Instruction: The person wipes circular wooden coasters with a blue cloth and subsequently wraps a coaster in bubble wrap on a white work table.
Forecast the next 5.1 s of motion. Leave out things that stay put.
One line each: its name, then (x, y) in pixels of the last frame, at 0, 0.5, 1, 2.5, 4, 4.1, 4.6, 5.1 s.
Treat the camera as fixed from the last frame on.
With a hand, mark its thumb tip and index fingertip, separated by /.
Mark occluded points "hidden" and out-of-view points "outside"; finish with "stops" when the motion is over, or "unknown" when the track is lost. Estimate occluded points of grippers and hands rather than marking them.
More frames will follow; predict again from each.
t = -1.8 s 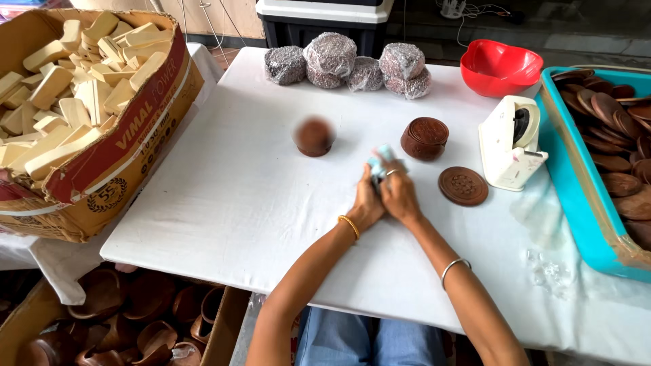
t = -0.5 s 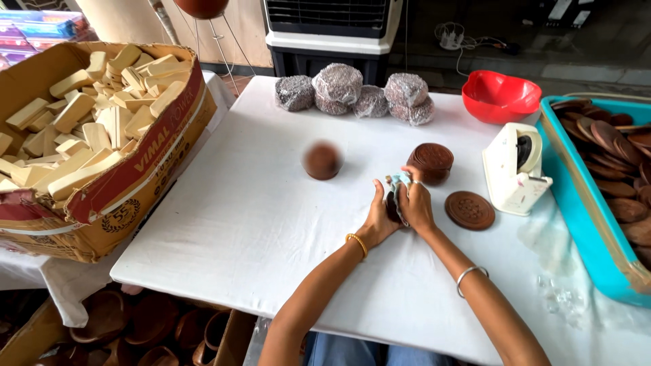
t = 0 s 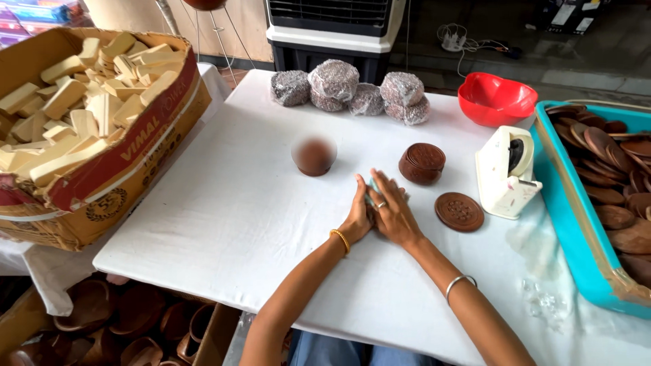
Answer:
light blue cloth: (372, 192) (369, 205) (377, 194) (379, 194) (393, 182) (399, 185) (389, 196) (402, 198)
round dark wooden coaster holder: (371, 210) (376, 194) (375, 204) (384, 194) (386, 196) (389, 193) (388, 210) (393, 206)
left hand: (356, 176)/(390, 181) (350, 178)/(378, 177) (353, 176)/(376, 176) (362, 182)/(383, 178) (393, 193)/(396, 180) (392, 196)/(394, 179) (384, 211)/(395, 199) (388, 205)/(398, 191)
right hand: (374, 202)/(366, 184) (371, 222)/(363, 195) (388, 197)/(383, 180) (389, 211)/(369, 199) (397, 193)/(398, 174) (403, 193)/(402, 173) (401, 199)/(387, 186) (405, 197)/(404, 178)

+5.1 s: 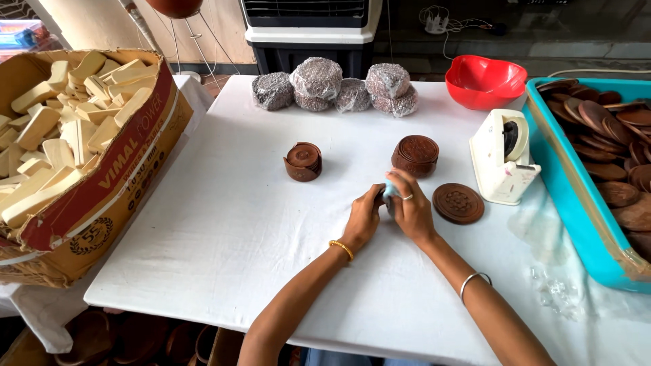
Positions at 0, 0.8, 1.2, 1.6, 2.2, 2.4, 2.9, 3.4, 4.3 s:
light blue cloth: (390, 192) (387, 184) (387, 191) (388, 190) (388, 194) (392, 192) (401, 186) (389, 199) (399, 193)
round dark wooden coaster holder: (381, 201) (383, 207) (383, 211) (385, 214) (383, 210) (390, 214) (394, 208) (389, 217) (391, 209)
left hand: (377, 200)/(385, 185) (374, 201)/(379, 186) (376, 208)/(379, 191) (381, 207)/(383, 195) (379, 208)/(384, 188) (386, 206)/(387, 192) (385, 207)/(393, 187) (384, 216)/(387, 187) (386, 205)/(388, 193)
right hand: (392, 191)/(389, 172) (394, 192)/(391, 165) (390, 191)/(385, 175) (392, 190)/(389, 173) (393, 197)/(392, 173) (397, 193)/(394, 173) (400, 194)/(412, 169) (395, 200)/(391, 182) (402, 195)/(407, 174)

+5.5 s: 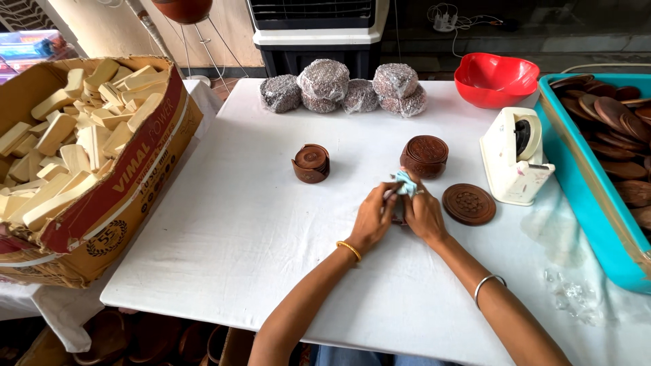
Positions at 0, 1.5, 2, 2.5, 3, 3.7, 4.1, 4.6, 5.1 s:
light blue cloth: (405, 184) (389, 188) (399, 186) (395, 190) (391, 194) (395, 188) (396, 186) (390, 193) (387, 191)
left hand: (394, 196)/(396, 186) (386, 204)/(382, 195) (387, 195)/(385, 187) (383, 203)/(386, 188) (384, 210)/(388, 190) (385, 197)/(387, 185) (382, 194)/(386, 183) (383, 194)/(385, 183) (386, 206)/(383, 193)
right hand: (405, 191)/(405, 168) (393, 194)/(388, 171) (397, 190)/(394, 168) (396, 192)/(387, 177) (387, 207)/(378, 187) (398, 191)/(395, 174) (396, 191)/(402, 168) (393, 195)/(390, 186) (396, 196)/(389, 177)

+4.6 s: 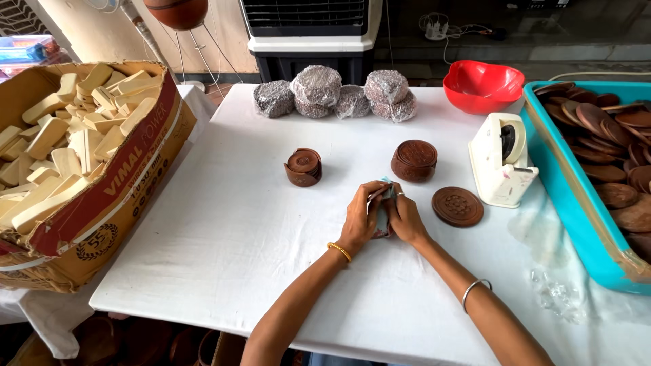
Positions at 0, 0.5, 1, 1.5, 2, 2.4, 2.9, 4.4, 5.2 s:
round dark wooden coaster holder: (380, 211) (381, 212) (383, 213) (384, 215) (387, 213) (386, 212) (385, 213) (370, 207) (354, 194)
left hand: (378, 196)/(380, 185) (382, 208)/(379, 195) (382, 215)/(382, 203) (380, 212)/(380, 200) (380, 208)/(384, 190) (377, 209)/(381, 192) (375, 207)/(382, 186) (353, 184)/(388, 189) (332, 181)/(348, 175)
right hand: (388, 197)/(385, 187) (391, 197)/(384, 178) (394, 199)/(381, 184) (388, 200)/(384, 182) (399, 197)/(400, 176) (395, 194)/(394, 177) (393, 198)/(388, 177) (376, 202)/(365, 186) (368, 219)/(376, 176)

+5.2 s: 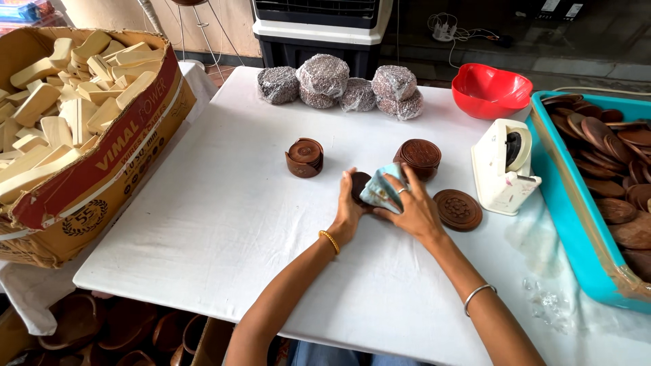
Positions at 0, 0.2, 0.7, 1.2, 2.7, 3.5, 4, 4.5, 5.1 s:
light blue cloth: (384, 187) (384, 193) (388, 183) (377, 184) (392, 179) (391, 182) (371, 188) (399, 186) (398, 191)
round dark wooden coaster holder: (361, 189) (341, 183) (362, 187) (371, 204) (382, 198) (384, 207) (374, 210) (384, 202) (391, 204)
left hand: (341, 174)/(356, 169) (325, 166)/(330, 164) (345, 172)/(358, 169) (354, 177)/(379, 182) (367, 181)/(385, 180) (404, 215)/(392, 187) (375, 208)/(379, 194) (380, 206)/(391, 186) (385, 207)/(392, 190)
right hand: (374, 215)/(386, 173) (379, 204)/(391, 175) (394, 197)/(391, 171) (380, 206)/(366, 185) (397, 192)/(387, 176) (393, 196)/(386, 180) (387, 207)/(363, 191) (394, 197)/(406, 169) (395, 203)/(398, 192)

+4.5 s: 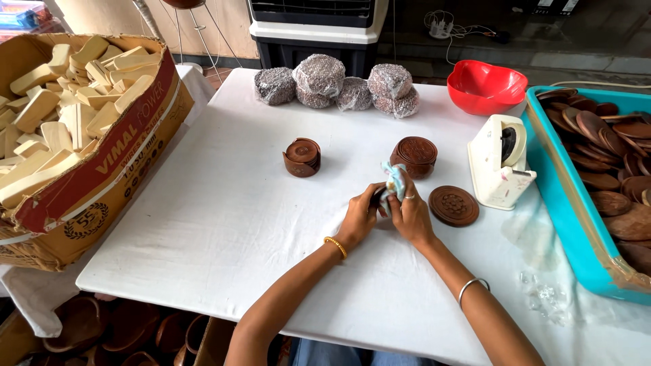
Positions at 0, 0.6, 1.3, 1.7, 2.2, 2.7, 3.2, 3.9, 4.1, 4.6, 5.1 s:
light blue cloth: (395, 183) (394, 188) (402, 183) (397, 183) (388, 191) (400, 186) (384, 191) (383, 196) (402, 183) (400, 183) (398, 186)
round dark wooden coaster holder: (380, 199) (387, 200) (390, 201) (384, 207) (379, 212) (384, 202) (381, 214) (388, 206) stops
left hand: (376, 203)/(386, 183) (381, 204)/(388, 187) (380, 208)/(387, 191) (384, 207)/(386, 196) (377, 210)/(382, 204) (377, 199)/(387, 188) (374, 216)/(378, 198) (378, 215)/(378, 213) (385, 204)/(385, 193) (383, 204)/(388, 188) (381, 200)/(388, 187)
right hand: (390, 194)/(401, 166) (391, 200)/(394, 189) (402, 193)/(410, 174) (397, 197)/(398, 178) (390, 201)/(383, 184) (395, 197)/(406, 172) (388, 202)/(382, 182) (398, 201)/(378, 190) (400, 196)/(406, 172) (397, 197)/(404, 172) (394, 206)/(395, 196)

